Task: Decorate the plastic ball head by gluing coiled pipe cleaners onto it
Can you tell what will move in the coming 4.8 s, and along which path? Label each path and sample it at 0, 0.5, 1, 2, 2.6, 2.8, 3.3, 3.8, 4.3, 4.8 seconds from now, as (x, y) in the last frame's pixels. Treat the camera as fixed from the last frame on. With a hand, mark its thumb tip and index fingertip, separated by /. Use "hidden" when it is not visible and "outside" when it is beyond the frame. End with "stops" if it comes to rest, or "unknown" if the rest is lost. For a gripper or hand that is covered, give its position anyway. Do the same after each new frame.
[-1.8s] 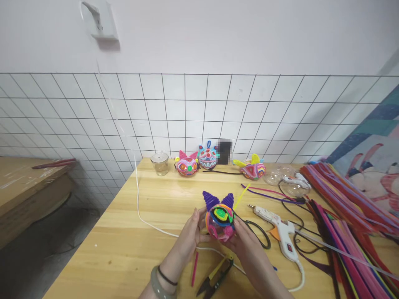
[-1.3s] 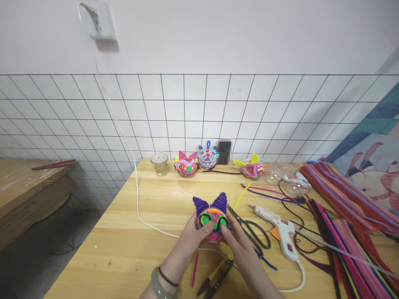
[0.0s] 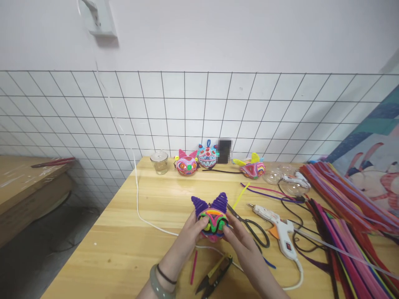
decorated ball head with purple ears: (213, 221) (213, 222) (211, 219) (212, 225) (210, 222) (209, 216) (204, 213) stops
left hand: (210, 215)/(213, 207) (215, 222)/(213, 208) (209, 214)/(209, 207) (214, 217)/(211, 209) (213, 218)/(208, 208) (212, 219)/(205, 206) (207, 215)/(202, 205) (208, 217)/(202, 207) stops
right hand: (226, 224)/(222, 212) (221, 221)/(220, 209) (230, 221)/(225, 210) (222, 222)/(216, 223) (222, 225)/(216, 218) (223, 226)/(217, 217) (218, 231)/(209, 219) (219, 231)/(210, 217) (219, 232)/(209, 219) (221, 236)/(208, 223)

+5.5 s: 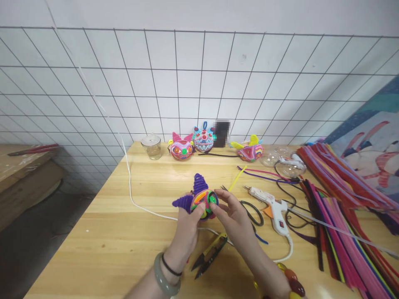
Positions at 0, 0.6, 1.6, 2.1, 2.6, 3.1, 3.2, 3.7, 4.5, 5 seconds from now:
decorated ball head with purple ears: (203, 202) (205, 202) (206, 202) (203, 203) (201, 203) (208, 209) (211, 211) (222, 208) (216, 202) (213, 203)
left hand: (204, 202)/(198, 194) (205, 200)/(200, 191) (204, 198)/(202, 191) (197, 194)/(205, 194) (195, 194)/(202, 194) (203, 196)/(211, 197) (201, 194)/(214, 198) (217, 212)/(217, 199) (217, 213)/(207, 196) (221, 216)/(203, 194)
right hand: (212, 203)/(214, 193) (212, 202)/(212, 190) (213, 202)/(213, 190) (252, 208)/(246, 200) (270, 220)/(266, 213) (230, 224)/(229, 207) (223, 226)/(227, 200) (222, 219)/(229, 197) (220, 219)/(229, 197) (219, 219)/(227, 197)

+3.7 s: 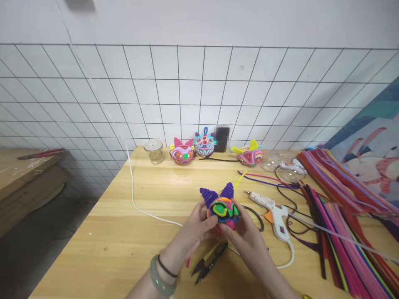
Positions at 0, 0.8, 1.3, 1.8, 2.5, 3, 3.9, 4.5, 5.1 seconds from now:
decorated ball head with purple ears: (222, 212) (216, 206) (213, 207) (205, 201) (202, 197) (181, 185) (200, 196) (203, 197) (203, 200)
short black pipe cleaner piece: hidden hidden hidden hidden (210, 215) (202, 220) (206, 207) (209, 210) (210, 212)
left hand: (217, 215)/(217, 203) (217, 217)/(207, 200) (221, 220)/(203, 198) (214, 212)/(195, 191) (199, 200)/(200, 194) (177, 187)/(180, 185) (198, 204)/(198, 191) (205, 209)/(202, 192) (205, 206)/(202, 195)
right hand: (222, 223)/(229, 201) (220, 223)/(229, 202) (219, 223)/(227, 202) (243, 225)/(242, 209) (261, 232)/(274, 254) (210, 220)/(207, 227) (215, 216)/(202, 211) (218, 219)/(204, 214) (217, 222)/(208, 218)

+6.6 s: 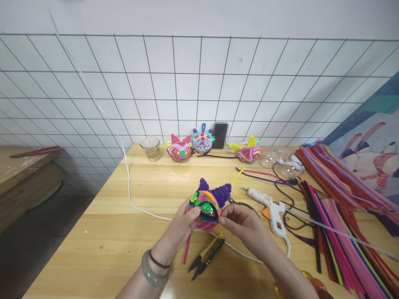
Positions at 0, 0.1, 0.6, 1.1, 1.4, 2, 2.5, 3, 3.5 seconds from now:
decorated ball head with purple ears: (206, 208) (207, 208) (211, 216) (210, 213) (207, 210) (204, 205) (201, 200) (194, 193) (191, 192)
short black pipe cleaner piece: (211, 218) (213, 221) (226, 229) (225, 224) (222, 219) (220, 215) (217, 217) (215, 224) (213, 228)
left hand: (202, 206)/(207, 202) (206, 210)/(207, 199) (212, 232)/(206, 196) (212, 228)/(206, 197) (212, 223)/(201, 194) (210, 216)/(196, 192) (206, 208)/(195, 191) (191, 195)/(191, 190) (187, 196)/(187, 187)
right hand: (217, 217)/(222, 222) (219, 218)/(223, 221) (226, 226)/(226, 225) (224, 222)/(226, 221) (222, 214)/(221, 211) (220, 210)/(217, 207) (218, 220)/(218, 222) (227, 228)/(222, 234) (276, 215)/(280, 226)

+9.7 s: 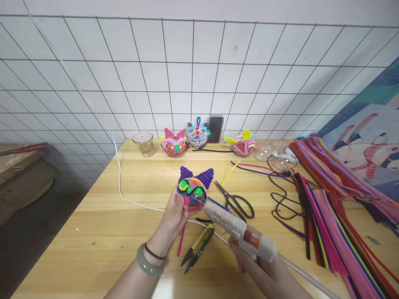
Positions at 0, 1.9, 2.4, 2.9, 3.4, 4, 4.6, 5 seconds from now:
decorated ball head with purple ears: (192, 192) (192, 192) (192, 192) (191, 192) (187, 189) (182, 186) (185, 189) (192, 193)
white hot glue gun: hidden hidden (241, 231) (244, 228) (266, 205) (259, 195) (258, 198) (258, 198)
short black pipe cleaner piece: (204, 220) (204, 220) (204, 220) (204, 220) (204, 220) (204, 220) (209, 205) (202, 203)
left hand: (181, 195)/(190, 184) (179, 193)/(189, 186) (182, 195)/(190, 183) (179, 191)/(191, 182) (173, 186)/(184, 179) (172, 186)/(180, 179) (178, 190)/(181, 183) (191, 196)/(190, 186)

